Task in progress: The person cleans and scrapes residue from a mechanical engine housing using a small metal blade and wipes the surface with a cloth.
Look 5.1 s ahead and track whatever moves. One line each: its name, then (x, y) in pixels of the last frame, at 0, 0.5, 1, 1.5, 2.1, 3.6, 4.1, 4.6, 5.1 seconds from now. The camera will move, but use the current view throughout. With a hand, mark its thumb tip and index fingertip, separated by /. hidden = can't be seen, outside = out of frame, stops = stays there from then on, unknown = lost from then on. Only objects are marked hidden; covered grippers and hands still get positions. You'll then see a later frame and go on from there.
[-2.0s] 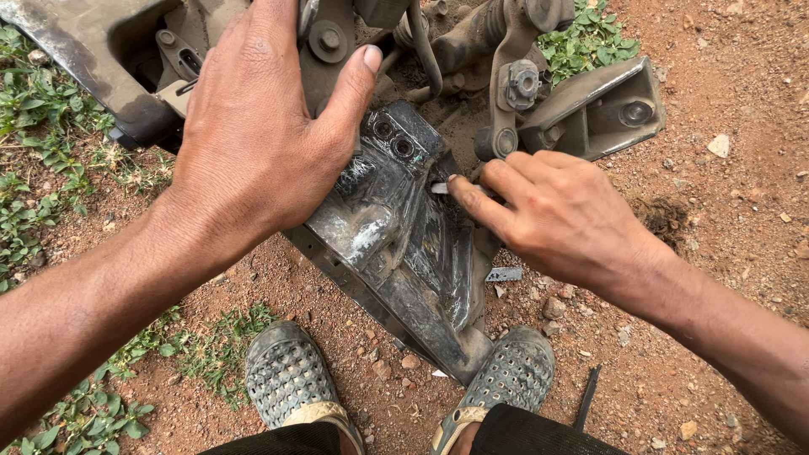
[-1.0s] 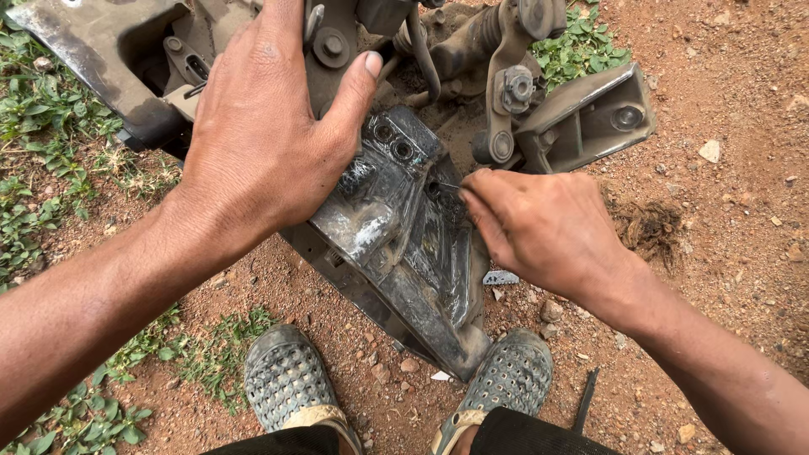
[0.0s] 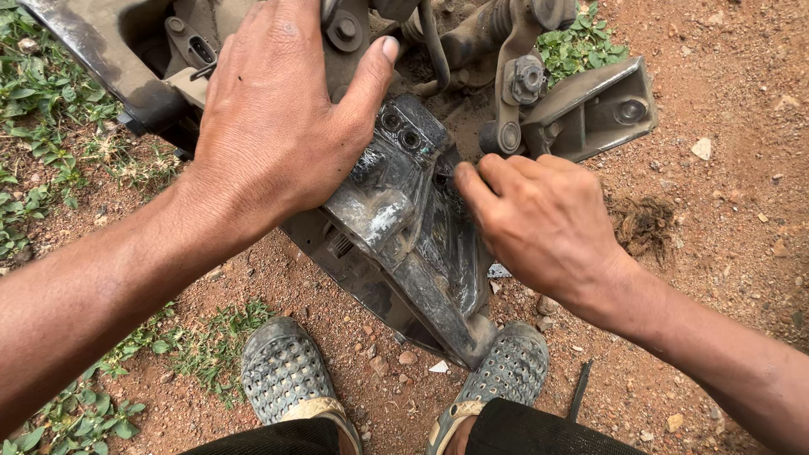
dusty metal gearbox housing: (382, 145) (372, 160) (371, 154) (372, 154) (374, 152) (394, 140) (391, 147) stops
narrow metal blade: (447, 177) (459, 191) (449, 187) (450, 187) (444, 177) (437, 182) (441, 173) (454, 174) (453, 176)
right hand: (475, 187)/(481, 180) (470, 194)/(460, 178) (466, 199)/(486, 194) (469, 200)/(467, 183) (472, 196)/(458, 174) (461, 189)/(459, 180) (466, 184)/(462, 176) (468, 184)/(466, 164) (462, 187)/(456, 166)

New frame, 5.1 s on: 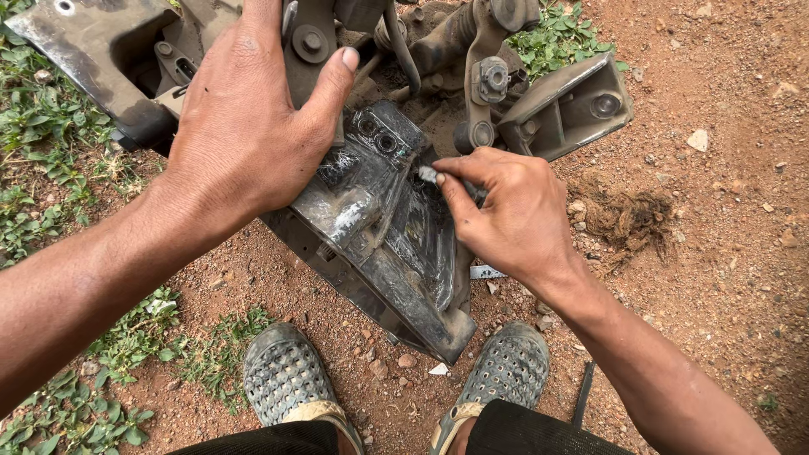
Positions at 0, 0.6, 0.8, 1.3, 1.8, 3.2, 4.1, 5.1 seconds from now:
narrow metal blade: (431, 176) (514, 164) (490, 168) (482, 165) (475, 169) (468, 181) (468, 185) (470, 188)
left hand: (342, 68)/outside (344, 66)/outside (343, 67)/outside (347, 68)/(304, 14) (348, 63)/(304, 17) (345, 69)/outside (343, 69)/(307, 11) (336, 69)/outside
right hand: (440, 186)/(434, 166) (524, 165)/(511, 154) (496, 168)/(485, 157) (471, 162)/(462, 154) (459, 169)/(449, 163) (447, 179)/(436, 180) (450, 192)/(444, 182) (455, 188)/(446, 178)

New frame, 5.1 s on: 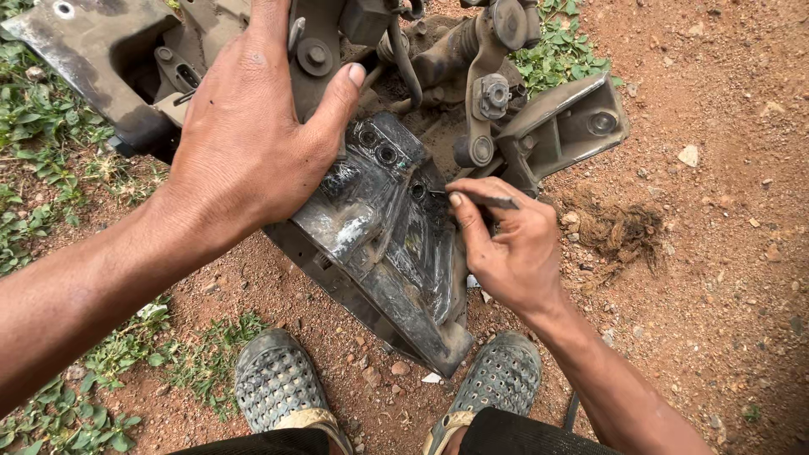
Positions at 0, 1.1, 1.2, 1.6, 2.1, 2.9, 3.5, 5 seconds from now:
dusty metal gearbox housing: (360, 163) (359, 162) (356, 159) (357, 161) (365, 149) (383, 134) (383, 129) (372, 153)
narrow metal blade: (475, 197) (490, 247) (483, 215) (493, 204) (612, 218) (535, 268) (485, 301) (485, 301)
wide metal blade with printed marking: (473, 281) (473, 281) (473, 281) (473, 281) (473, 281) (543, 252) (475, 186) (467, 190)
left hand: (347, 77)/outside (348, 75)/outside (346, 81)/outside (347, 77)/outside (342, 73)/outside (356, 78)/outside (350, 79)/outside (359, 79)/(312, 6)
right hand: (459, 196)/(450, 186) (466, 242)/(451, 239) (463, 242)/(452, 237) (485, 205)/(476, 199) (606, 212)/(582, 213) (551, 281)/(538, 265) (508, 234)/(486, 200) (460, 200)/(463, 182)

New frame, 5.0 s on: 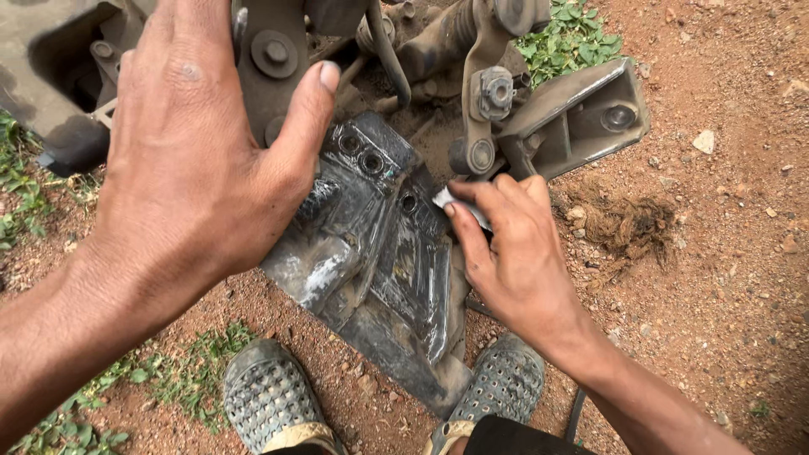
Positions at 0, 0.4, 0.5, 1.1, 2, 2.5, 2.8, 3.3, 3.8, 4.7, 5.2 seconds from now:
dusty metal gearbox housing: (343, 168) (336, 169) (333, 169) (335, 168) (331, 173) (328, 178) (327, 178) (310, 184) (295, 181) (295, 185) (304, 179)
wide metal blade with printed marking: (460, 207) (444, 199) (439, 197) (450, 211) (418, 182) (411, 192) (402, 206) (412, 174) (376, 185) (412, 201) (414, 185)
left hand: (322, 75)/outside (316, 78)/outside (318, 78)/outside (306, 78)/outside (312, 79)/(244, 1) (314, 78)/(244, 7) (311, 73)/(242, 3) (297, 77)/outside (293, 72)/outside (291, 70)/outside (292, 72)/outside
right hand: (452, 211)/(457, 187) (445, 206)/(448, 182) (438, 207)/(442, 182) (466, 232)/(457, 195) (434, 198)/(430, 172) (422, 199)/(418, 174) (410, 209)/(405, 189) (442, 185)/(431, 154) (406, 184)/(395, 151) (421, 191)/(419, 174) (425, 192)/(427, 170)

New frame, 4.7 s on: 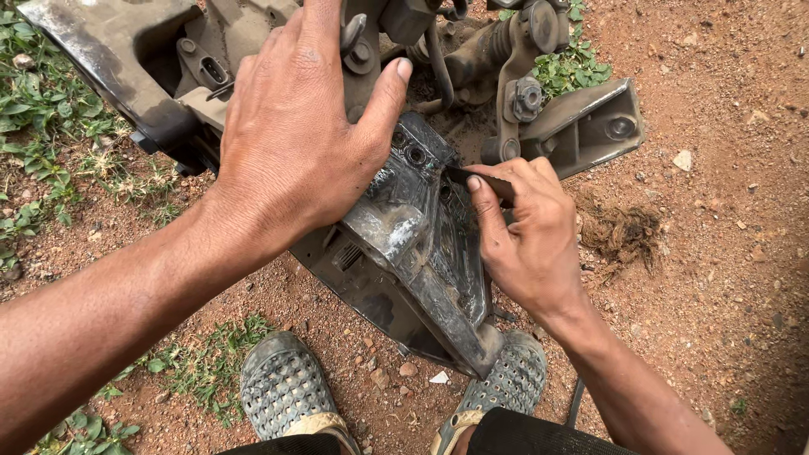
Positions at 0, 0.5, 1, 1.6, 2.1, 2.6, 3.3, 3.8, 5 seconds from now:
wide metal blade with printed marking: (478, 181) (475, 169) (457, 160) (436, 122) (431, 114) (427, 117) (457, 140) (431, 111) (533, 104)
left hand: (396, 71)/outside (395, 72)/outside (399, 69)/outside (402, 69)/outside (402, 66)/outside (398, 71)/outside (400, 67)/outside (398, 69)/outside (412, 72)/outside
right hand: (471, 180)/(469, 166) (475, 180)/(475, 163) (466, 183)/(458, 161) (448, 152)/(442, 99) (452, 149)/(436, 94) (461, 150)/(450, 106) (460, 156)/(466, 119) (457, 143)/(436, 57) (518, 154)/(534, 71)

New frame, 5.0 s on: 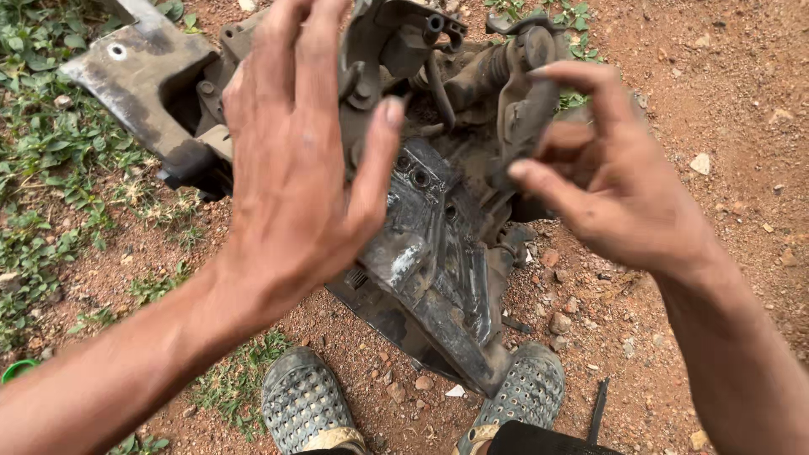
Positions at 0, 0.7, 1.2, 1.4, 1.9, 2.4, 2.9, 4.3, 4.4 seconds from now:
dusty metal gearbox housing: (388, 190) (388, 190) (400, 205) (401, 211) (405, 204) (404, 204) (406, 199) (401, 208) (403, 207)
wide metal blade with printed marking: (528, 130) (537, 230) (524, 220) (479, 215) (479, 196) (426, 176) (429, 180) (442, 207) (450, 204)
left hand: (406, 117)/outside (470, 286)/(456, 287) (412, 203)/(439, 158) (425, 212)/(451, 168) (424, 211)/(441, 182) (412, 217)/(425, 186) (419, 212)/(435, 179) (411, 211)/(419, 176) (411, 211)/(417, 178)
right hand: (517, 178)/(528, 99) (535, 232)/(561, 233) (530, 240)/(523, 217) (497, 231)/(490, 206) (489, 214)/(477, 197) (472, 197)/(472, 198) (481, 193)/(467, 178) (448, 224)/(436, 211) (449, 222)/(438, 211)

